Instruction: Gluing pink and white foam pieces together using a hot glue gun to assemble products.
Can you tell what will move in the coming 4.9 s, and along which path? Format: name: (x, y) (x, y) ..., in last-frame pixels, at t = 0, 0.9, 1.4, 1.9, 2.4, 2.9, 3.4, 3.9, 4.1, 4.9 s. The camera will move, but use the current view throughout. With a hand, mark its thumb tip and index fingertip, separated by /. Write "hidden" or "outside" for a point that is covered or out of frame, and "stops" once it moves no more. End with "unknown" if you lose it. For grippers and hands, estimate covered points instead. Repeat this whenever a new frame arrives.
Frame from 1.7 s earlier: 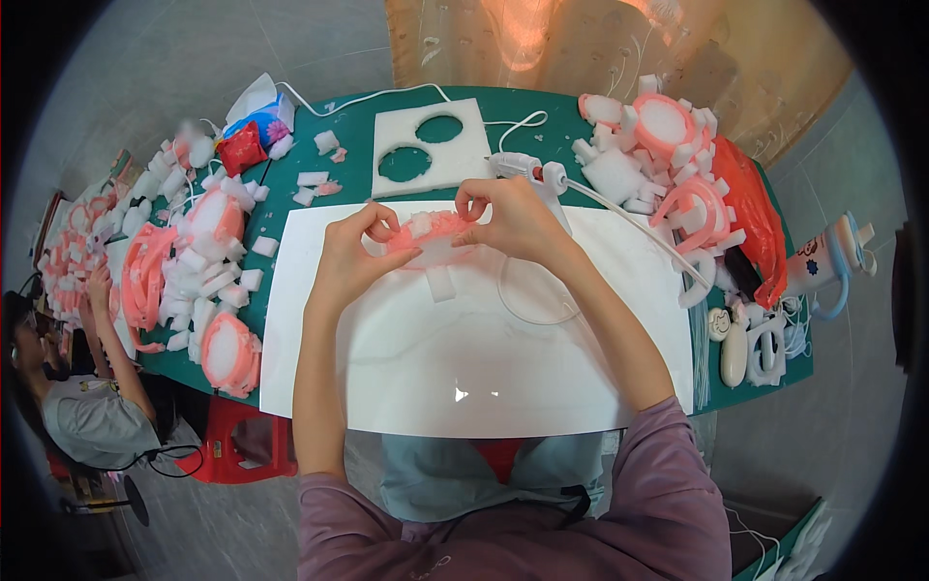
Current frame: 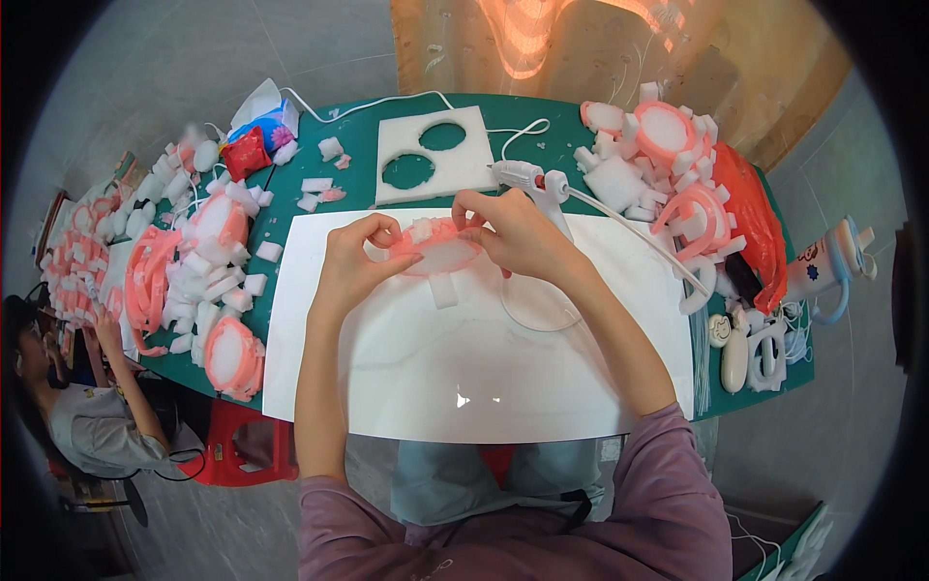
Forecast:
right hand: (463, 234)/(464, 225) (465, 237)/(473, 230) (468, 232)/(478, 229) (478, 220)/(479, 221) (479, 213)/(479, 213) (502, 169)/(505, 169) (571, 246)/(578, 239) (655, 462)/(656, 459) (663, 504)/(668, 504) (483, 326)/(464, 283)

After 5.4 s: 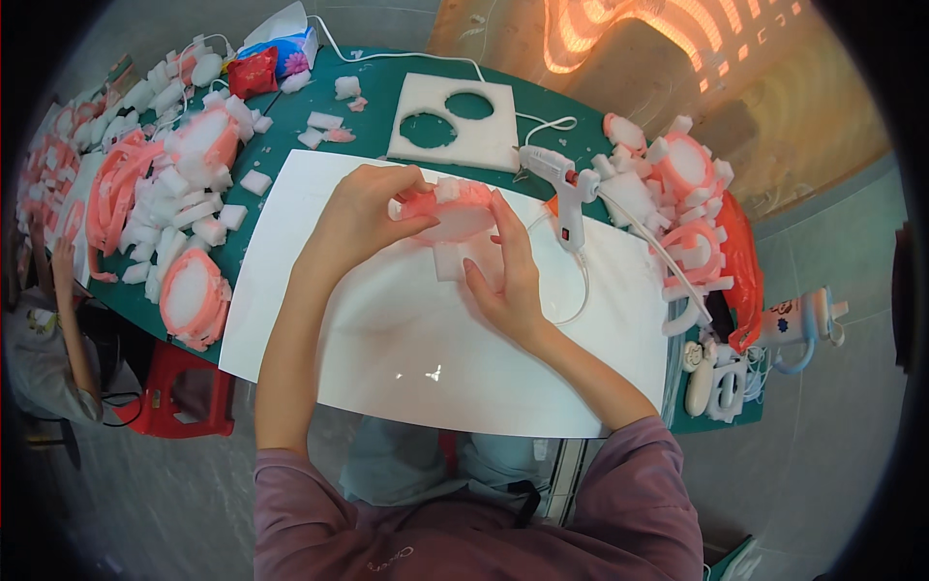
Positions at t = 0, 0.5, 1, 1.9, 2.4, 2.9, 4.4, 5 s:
left hand: (429, 222)/(416, 203) (418, 222)/(406, 202) (416, 216)/(409, 203) (413, 213)/(415, 203) (412, 213)/(411, 203) (417, 211)/(415, 203) (425, 212)/(416, 203) (422, 242)/(414, 218)
right hand: (472, 266)/(498, 199) (475, 265)/(491, 207) (472, 268)/(487, 215) (471, 270)/(486, 219) (470, 271)/(484, 221) (472, 269)/(485, 220) (473, 265)/(494, 228) (492, 248)/(515, 237)

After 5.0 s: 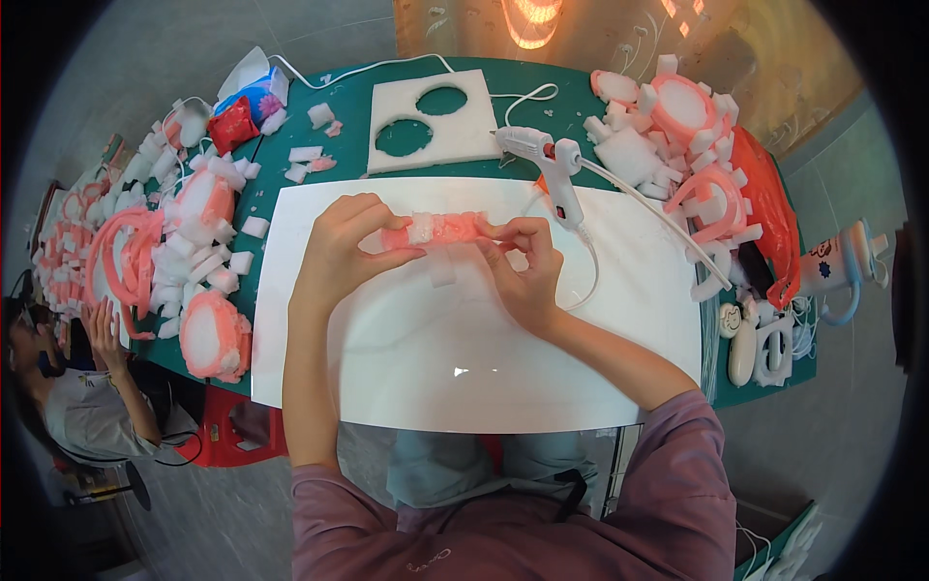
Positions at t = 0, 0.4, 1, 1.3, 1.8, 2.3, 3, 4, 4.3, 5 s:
left hand: (408, 252)/(391, 232) (415, 244)/(394, 226) (422, 240)/(400, 221) (423, 234)/(402, 220) (419, 234)/(396, 221) (414, 237)/(394, 222) (401, 231)/(395, 221) (399, 221)/(395, 219) stops
right hand: (479, 244)/(501, 228) (512, 242)/(518, 229) (742, 410)/(729, 422) (739, 410)/(754, 397) (500, 324)/(516, 242) (461, 286)/(483, 202) unknown

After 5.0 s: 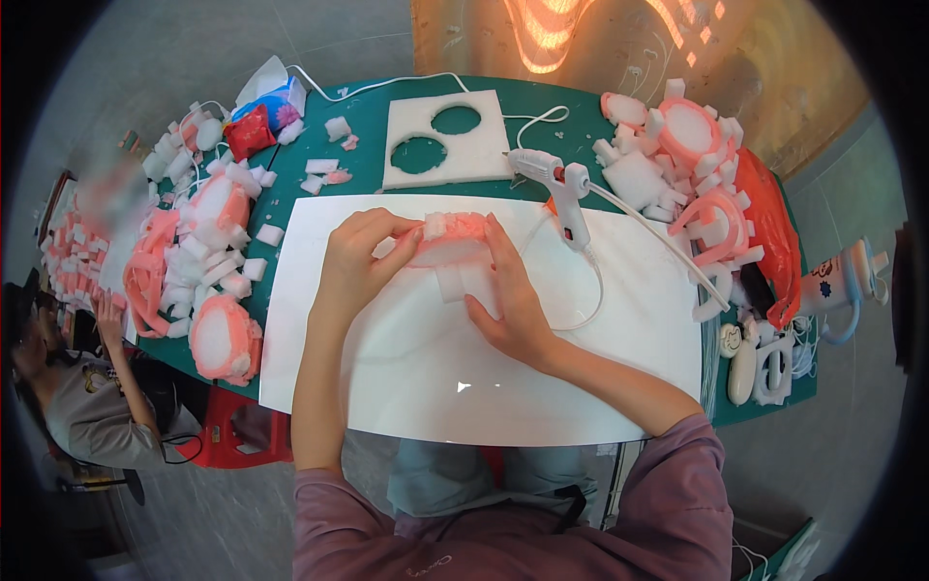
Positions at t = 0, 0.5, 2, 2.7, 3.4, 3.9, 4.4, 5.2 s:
left hand: (411, 236)/(412, 230) (417, 235)/(411, 230) (439, 236)/(434, 231) (438, 238)/(433, 230) (427, 241)/(425, 231) (422, 241)/(421, 234) (428, 243)/(426, 239) (418, 239)/(419, 235)

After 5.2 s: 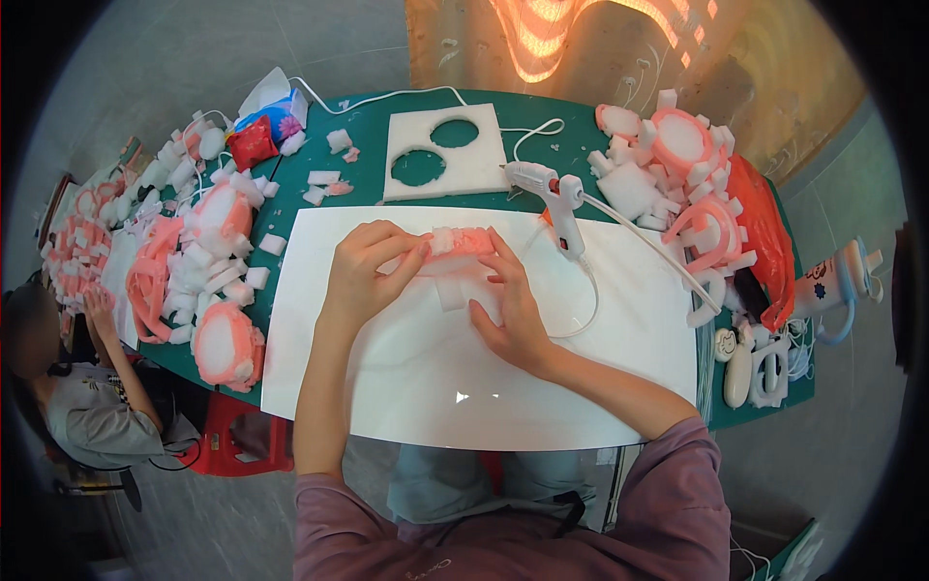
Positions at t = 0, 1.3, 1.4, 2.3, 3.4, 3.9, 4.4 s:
left hand: (417, 249)/(417, 245) (442, 263)/(432, 241) (445, 261)/(435, 239) (441, 249)/(432, 231) (452, 252)/(442, 234) stops
right hand: (476, 306)/(480, 257) (510, 275)/(514, 282) (522, 295)/(526, 300) (652, 493)/(655, 500) (499, 289)/(516, 234) (492, 301)/(507, 230) (496, 301)/(508, 235)

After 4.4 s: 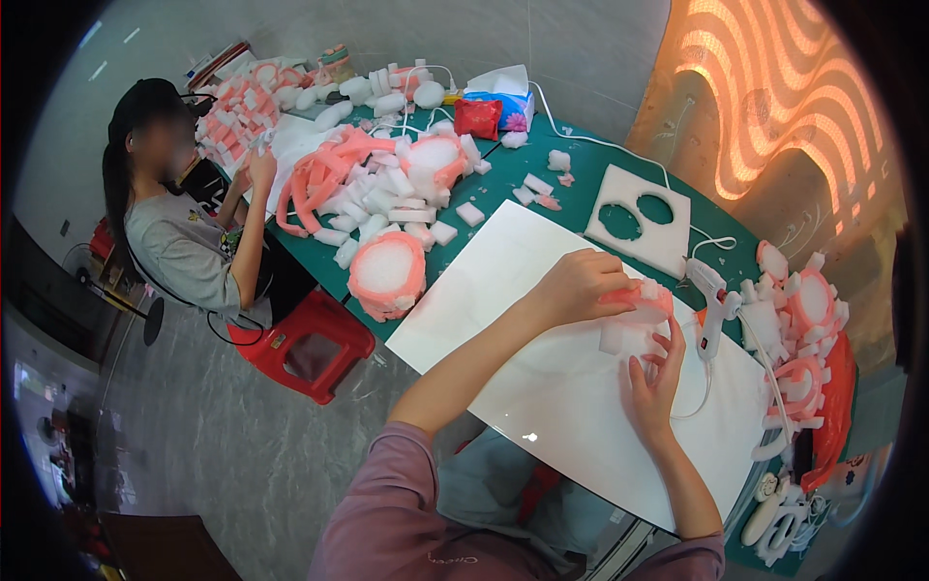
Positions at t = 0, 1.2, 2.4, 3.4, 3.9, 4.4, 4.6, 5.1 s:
pink and white foam disc assembly: (639, 302) (640, 301) (630, 296) stops
white hot glue gun: (714, 299) (714, 299) (714, 299) (721, 301) (700, 335) (695, 334) stops
left hand: (629, 307)/(629, 290) (630, 305)/(631, 289) (603, 299)/(608, 278) (600, 296)/(602, 275) (598, 294)/(598, 272) (603, 297)/(598, 274) (605, 301)/(601, 278) (606, 306)/(604, 282)
right hand: (635, 362)/(672, 316) (638, 362)/(671, 315) (628, 361)/(660, 313) (697, 328)/(707, 318) (670, 356)/(667, 338) (670, 361)/(667, 358) stops

